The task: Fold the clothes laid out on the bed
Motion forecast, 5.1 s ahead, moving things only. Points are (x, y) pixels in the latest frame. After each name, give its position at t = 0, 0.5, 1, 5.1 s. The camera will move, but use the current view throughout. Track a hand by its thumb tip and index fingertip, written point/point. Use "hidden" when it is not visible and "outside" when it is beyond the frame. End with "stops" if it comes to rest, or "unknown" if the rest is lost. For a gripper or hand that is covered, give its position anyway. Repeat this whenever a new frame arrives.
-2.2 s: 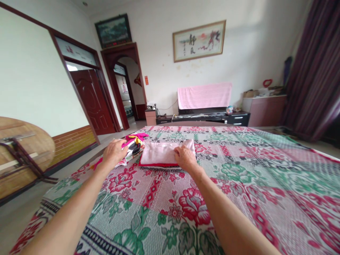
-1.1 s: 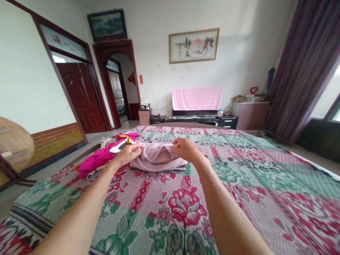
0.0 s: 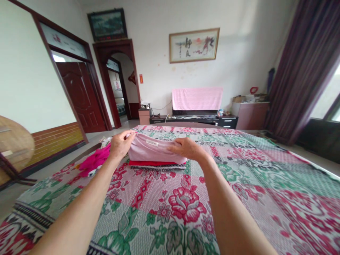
pale pink shirt: (155, 150) (156, 149) (156, 145) (122, 153)
left hand: (135, 134)/(135, 133) (134, 138)/(136, 139) (136, 132)/(137, 133) (116, 141)/(111, 139)
right hand: (169, 147)/(179, 150) (179, 142)/(181, 145) (175, 136)/(174, 140) (168, 155)/(165, 155)

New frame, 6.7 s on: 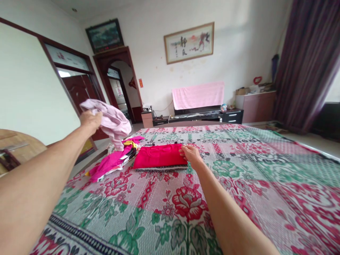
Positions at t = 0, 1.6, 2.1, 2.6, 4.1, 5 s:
pale pink shirt: (110, 121) (111, 162) (114, 163) (116, 163) (108, 159) (108, 159)
left hand: (102, 111)/(102, 112) (109, 146)/(100, 146) unknown
right hand: (182, 147)/(179, 149) (171, 156)/(167, 156) (171, 157)/(168, 156) (173, 154)/(169, 152) (180, 149)/(176, 149) (174, 158)/(169, 152)

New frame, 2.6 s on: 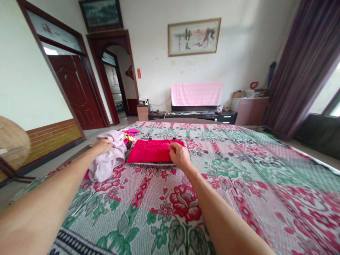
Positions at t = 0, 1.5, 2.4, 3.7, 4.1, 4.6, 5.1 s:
pale pink shirt: (109, 156) (99, 152) stops
left hand: (113, 142)/(114, 144) (139, 145)/(143, 142) (141, 160)/(150, 154) (132, 138)/(137, 133) (138, 150)/(142, 148) (133, 164)/(142, 156) (133, 141)/(138, 139)
right hand: (172, 150)/(168, 147) (179, 145)/(175, 145) (173, 154)/(167, 148) (178, 143)/(174, 145) (184, 149)/(179, 149) (174, 156)/(170, 153) (177, 141)/(172, 142)

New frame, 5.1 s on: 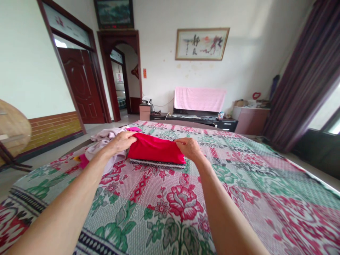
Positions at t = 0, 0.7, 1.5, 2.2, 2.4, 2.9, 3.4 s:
red shirt: (156, 149) (155, 138) (155, 139) (161, 161) (160, 163) (151, 119) (150, 142)
left hand: (136, 139)/(141, 137) (130, 127)/(134, 124) (131, 129)/(137, 121) (153, 165)/(152, 167) (150, 166)/(149, 171) (145, 94)/(147, 90) (155, 134)/(153, 138)
right hand: (178, 143)/(173, 143) (181, 132)/(178, 131) (175, 134)/(173, 138) (175, 138)/(171, 136) (179, 149)/(175, 149) (187, 142)/(183, 139) (180, 145)/(176, 143)

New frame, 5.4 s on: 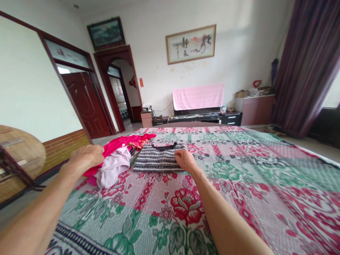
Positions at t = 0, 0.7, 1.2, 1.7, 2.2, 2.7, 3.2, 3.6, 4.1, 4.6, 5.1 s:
black-and-white striped sweater: (158, 158) (163, 157) (163, 164) (162, 164) (162, 162) (162, 165) (163, 164) (162, 161) (162, 162) (161, 163) (157, 167)
right hand: (179, 157)/(174, 155) (185, 157)/(185, 150) (185, 156)/(183, 153) (182, 156)/(179, 154) (182, 152)/(180, 153) (180, 161)/(174, 152) (183, 147)/(181, 145) (183, 139)/(183, 138) (183, 143)/(179, 137) (177, 147)/(174, 146) (159, 150)/(157, 150)

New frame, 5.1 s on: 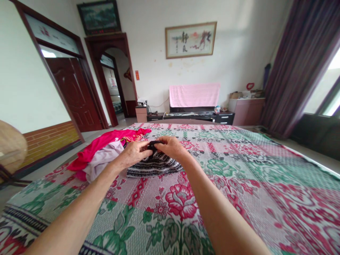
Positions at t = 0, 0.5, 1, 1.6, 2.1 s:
black-and-white striped sweater: (154, 163) (151, 161) (149, 155) (160, 141) (161, 151)
left hand: (151, 151)/(154, 146) (145, 146)/(146, 143) (134, 141)/(134, 138) (134, 134)/(133, 130) (135, 146)/(137, 142)
right hand: (155, 145)/(153, 146) (157, 143)/(154, 141) (177, 149)/(174, 143) (193, 128)/(191, 121) (188, 136)/(185, 133)

